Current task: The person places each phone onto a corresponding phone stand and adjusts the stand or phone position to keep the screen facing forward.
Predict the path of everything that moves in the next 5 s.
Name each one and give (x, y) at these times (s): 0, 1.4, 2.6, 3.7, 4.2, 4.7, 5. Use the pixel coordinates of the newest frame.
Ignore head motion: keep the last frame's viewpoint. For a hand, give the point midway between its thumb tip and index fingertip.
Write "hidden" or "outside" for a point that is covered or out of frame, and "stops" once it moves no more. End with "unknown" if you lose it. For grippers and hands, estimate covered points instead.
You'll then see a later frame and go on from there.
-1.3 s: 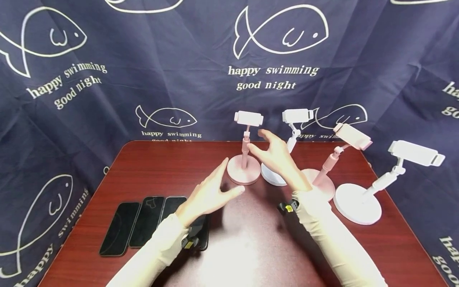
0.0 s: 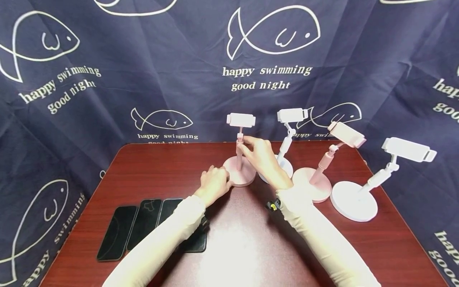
pink phone stand: (240, 152) (217, 162) stops
left hand: (235, 184) (214, 192) (210, 190) (193, 201) (191, 204) (188, 207) (188, 208)
right hand: (242, 143) (219, 153) (227, 158) (251, 207) (249, 210) (225, 218) (211, 224)

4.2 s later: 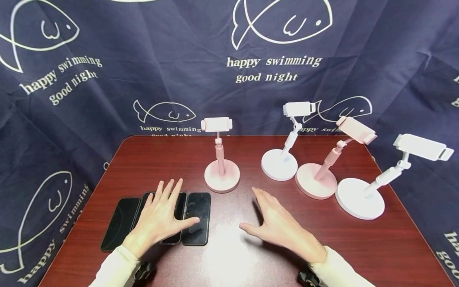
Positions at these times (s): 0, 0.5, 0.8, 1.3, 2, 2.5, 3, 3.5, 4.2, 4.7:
black smartphone: (197, 218) (197, 218) (197, 218) (197, 218) (196, 219) (197, 219) (211, 214) (221, 202) (228, 168) (232, 127)
left hand: (194, 199) (191, 201) (191, 202) (194, 218) (195, 219) (192, 216) (193, 198) (194, 190) (198, 174) (189, 150)
right hand: (252, 206) (228, 213) (214, 219) (208, 211) (209, 204) (206, 207) (217, 203) (233, 194) (236, 160) (239, 119)

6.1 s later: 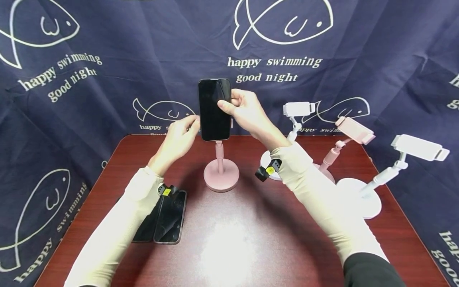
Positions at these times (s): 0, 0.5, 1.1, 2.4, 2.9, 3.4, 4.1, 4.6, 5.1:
black smartphone: (215, 109) (215, 113) (214, 115) (218, 118) stops
left hand: (207, 120) (209, 122) (208, 124) (214, 124) (213, 124) (213, 124) (212, 125) (213, 123) (215, 126)
right hand: (221, 101) (220, 104) (221, 108) (224, 111) stops

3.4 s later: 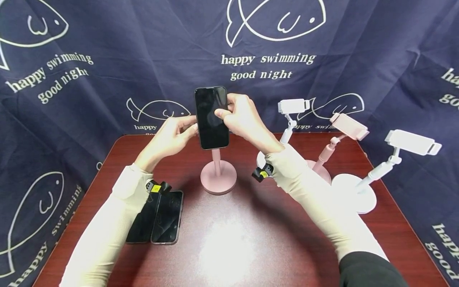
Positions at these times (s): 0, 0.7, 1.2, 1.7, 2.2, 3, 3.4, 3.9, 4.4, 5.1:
left hand: (207, 123) (206, 124) (208, 122) (210, 125) (209, 123) (208, 122) (207, 122) (204, 128) (202, 154) (217, 187)
right hand: (221, 110) (220, 108) (221, 110) (219, 112) (219, 113) (222, 118) (224, 119) (243, 122) (245, 153) (240, 181)

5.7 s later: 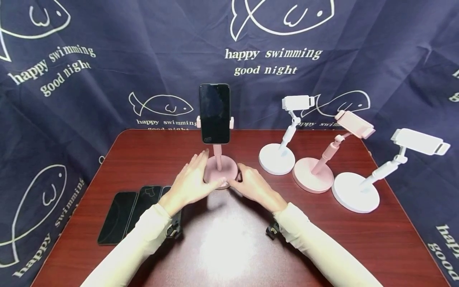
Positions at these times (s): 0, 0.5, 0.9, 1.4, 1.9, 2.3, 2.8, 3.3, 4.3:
pink phone stand: (217, 151) (217, 151) (211, 150) (196, 150) (181, 150) (175, 150) stops
black smartphone: (215, 113) (215, 114) (207, 113) (188, 112) (169, 112) (162, 112) stops
left hand: (221, 164) (219, 149) (212, 146) (196, 145) (179, 144) (172, 145) (173, 159) (168, 184) (170, 199)
right hand: (237, 179) (234, 175) (228, 173) (214, 176) (205, 178) (200, 179) (199, 184) (193, 195) (187, 200)

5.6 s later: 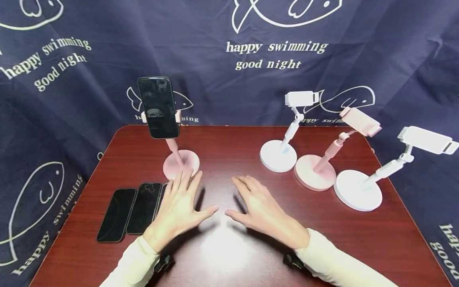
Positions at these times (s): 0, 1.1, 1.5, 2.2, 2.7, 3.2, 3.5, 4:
white phone stand: (290, 132) (290, 132) (290, 132) (290, 132) (290, 132) (291, 132) (291, 132) (279, 135)
left hand: (212, 190) (217, 191) (219, 191) (221, 189) (242, 169) (272, 158) (276, 157) (266, 163)
right hand: (235, 196) (281, 187) (284, 181) (298, 153) (300, 130) (300, 127) (298, 129) (287, 133)

